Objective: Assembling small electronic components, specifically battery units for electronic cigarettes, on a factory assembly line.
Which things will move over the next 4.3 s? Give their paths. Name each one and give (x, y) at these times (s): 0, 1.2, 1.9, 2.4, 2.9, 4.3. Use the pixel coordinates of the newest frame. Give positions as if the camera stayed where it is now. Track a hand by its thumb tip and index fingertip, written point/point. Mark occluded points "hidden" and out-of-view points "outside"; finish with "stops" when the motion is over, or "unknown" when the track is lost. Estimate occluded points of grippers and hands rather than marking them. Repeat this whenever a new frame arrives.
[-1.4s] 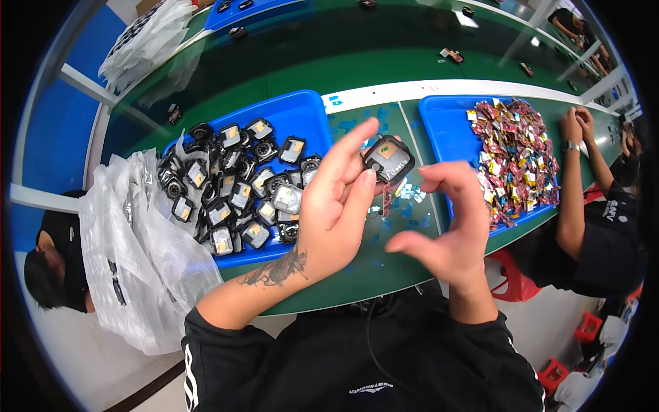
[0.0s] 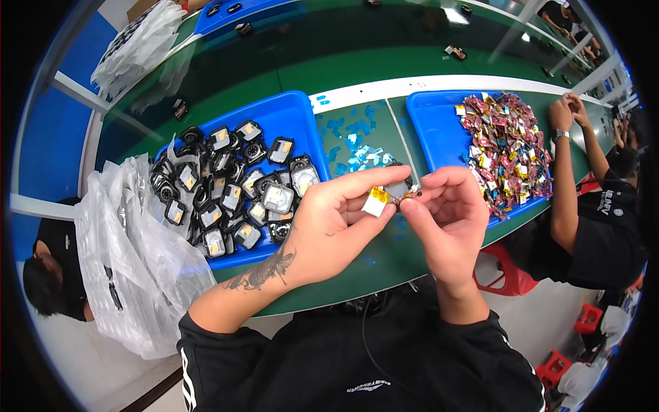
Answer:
black plastic casing: (396, 183) (383, 164) (370, 62) stops
red circuit board with battery: (389, 199) (378, 173) (363, 61) stops
black plastic casing: hidden hidden hidden (319, 138) (348, 160) (368, 175)
red circuit board with battery: hidden hidden hidden (469, 154) (461, 171) (394, 195)
left hand: (390, 210)/(403, 175) (374, 188)/(372, 153) (287, 149)/(281, 137) (317, 124)/(327, 121) (365, 160)/(377, 140) (391, 204)/(391, 203)
right hand: (401, 207)/(421, 180) (382, 178)/(391, 140) (386, 58)/(394, 48) (470, 164)/(471, 152) (459, 151)/(472, 144) (398, 191)/(389, 179)

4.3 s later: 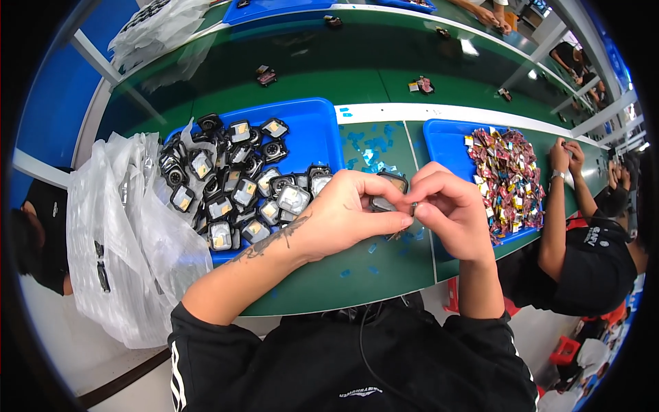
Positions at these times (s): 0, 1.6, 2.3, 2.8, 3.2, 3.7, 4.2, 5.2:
black plastic casing: (389, 190) (414, 172) (414, 168) (415, 184) (408, 205) (410, 200) (421, 197) (416, 75)
red circuit board with battery: (410, 211) (413, 202) (414, 199) (424, 217) (421, 223) (424, 216) (424, 211) (406, 69)
left hand: (408, 219)/(406, 218) (394, 198)/(408, 160) (387, 181)/(399, 142) (395, 211)/(414, 194) (402, 233)/(403, 224) (405, 227)/(406, 219) (397, 220)/(419, 179) (296, 136)/(294, 119)
right hand: (413, 208)/(407, 196) (406, 188)/(416, 184) (410, 216)/(423, 195) (424, 208)/(423, 199) (421, 210)/(425, 212) (427, 206)/(423, 201) (416, 211)/(435, 191) (421, 85)/(425, 80)

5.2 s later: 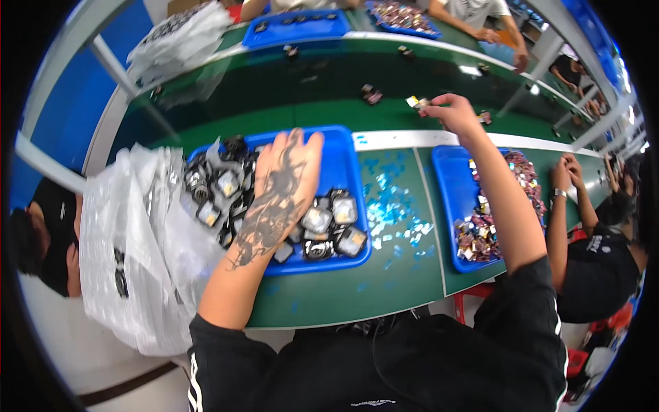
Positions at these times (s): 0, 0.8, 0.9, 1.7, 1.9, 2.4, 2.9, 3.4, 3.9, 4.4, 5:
black plastic casing: (425, 107) (476, 119) stops
red circuit board with battery: (417, 103) (472, 116) stops
black plastic casing: hidden (328, 165) (330, 165) (362, 171) (370, 172) (387, 189) (383, 192) (411, 214) (413, 215) (397, 208) (397, 194)
red circuit board with battery: hidden hidden hidden hidden hidden hidden (483, 238) (446, 238) (432, 234) (419, 215) (433, 231)
left hand: (318, 162)/(316, 146) (327, 181)/(324, 165) (328, 180)/(324, 166) (372, 180)/(367, 153) (374, 180)/(373, 156) (391, 194)/(394, 172) (392, 200)/(398, 188) (419, 259)/(425, 234) (420, 247)/(422, 237) (412, 225)/(413, 222) (398, 207)/(409, 181)
right hand: (428, 113)/(431, 108) (476, 165)/(479, 164) (477, 167)/(480, 166) (489, 164)/(491, 165) (484, 174)/(486, 172) (481, 242)/(485, 233) (480, 241)/(483, 232) (447, 239)/(454, 224) (434, 234)/(440, 227) (440, 227)/(443, 215) (439, 223)/(446, 212)

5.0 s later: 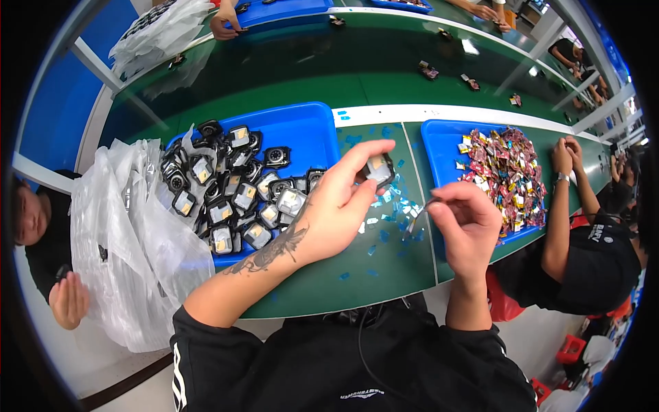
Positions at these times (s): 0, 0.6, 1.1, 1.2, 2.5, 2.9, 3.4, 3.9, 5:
black plastic casing: (378, 171) (399, 183) (414, 185) (412, 189) (414, 170) (405, 188) (414, 202) (430, 194) (405, 189)
red circuit board with battery: (420, 212) (398, 211) (408, 209) (404, 213) (422, 205) (420, 205) (428, 223) (430, 208) (397, 200)
left hand: (379, 186)/(392, 156) (394, 206)/(409, 169) (392, 212)/(407, 174) (391, 209)/(406, 173) (381, 200)/(410, 186) (379, 213)/(397, 197) (391, 229)/(391, 222) (398, 230)/(415, 200) (391, 217)/(395, 173)
right hand: (427, 204)/(436, 191) (403, 200)/(410, 193) (403, 197)/(416, 199) (405, 195)/(424, 197) (423, 195)/(419, 173) (418, 205)/(410, 192) (423, 210)/(422, 205) (412, 219)/(429, 197) (398, 208)/(412, 176)

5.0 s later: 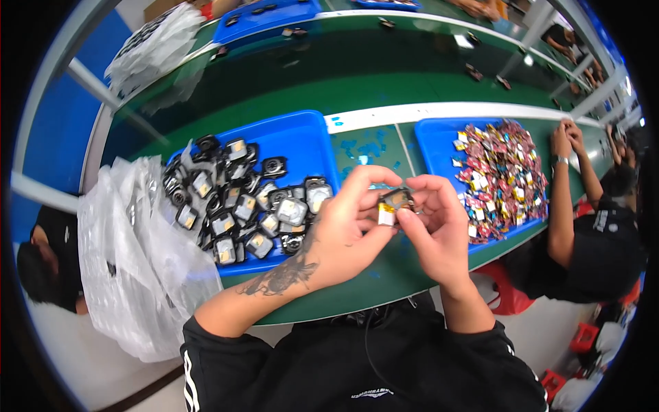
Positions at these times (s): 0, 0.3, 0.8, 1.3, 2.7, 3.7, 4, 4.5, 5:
black plastic casing: (397, 200) (370, 107) (392, 89) stops
red circuit board with battery: (389, 211) (362, 113) (386, 85) stops
black plastic casing: hidden hidden hidden (310, 135) (380, 181) (386, 200) (385, 201) (390, 203) (390, 206)
red circuit board with battery: hidden hidden hidden (460, 159) (410, 223) (405, 219) (403, 220) (410, 224) (409, 225)
left hand: (394, 222)/(396, 178) (304, 169)/(315, 145) (292, 168)/(283, 153) (298, 122)/(327, 111) (397, 216)/(401, 207) (401, 214)/(397, 212) (401, 217)/(398, 214) (402, 226)/(402, 220) (403, 226)/(402, 220)
right hand: (401, 212)/(414, 181) (389, 122)/(392, 99) (409, 77)/(416, 70) (467, 165)/(469, 157) (419, 201)/(423, 194) (412, 198)/(418, 194) (411, 208)/(414, 206) (418, 210)/(422, 184) (419, 211)/(423, 207)

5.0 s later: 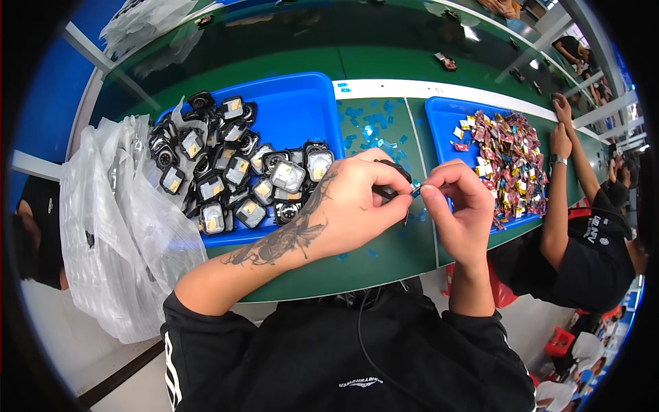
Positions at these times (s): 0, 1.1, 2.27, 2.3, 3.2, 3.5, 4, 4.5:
black plastic casing: (392, 179) (392, 183) (390, 162) (390, 163) (384, 160) (400, 157) (408, 159) (410, 163)
red circuit board with battery: (412, 201) (412, 201) (427, 204) (422, 204) (398, 189) (402, 187) (399, 201) (401, 202)
left hand: (406, 202)/(405, 195) (404, 203)/(404, 196) (385, 162)/(389, 143) (385, 163)/(388, 143) (384, 150)/(393, 143) (395, 170)/(403, 143) (399, 179)/(410, 148) (400, 185)/(411, 153)
right hand: (423, 188)/(428, 184) (419, 187)/(428, 187) (439, 198)/(444, 185) (433, 199)/(438, 186) (403, 191)/(405, 178) (411, 182)/(417, 174) (412, 177)/(416, 168) (412, 181)/(419, 173)

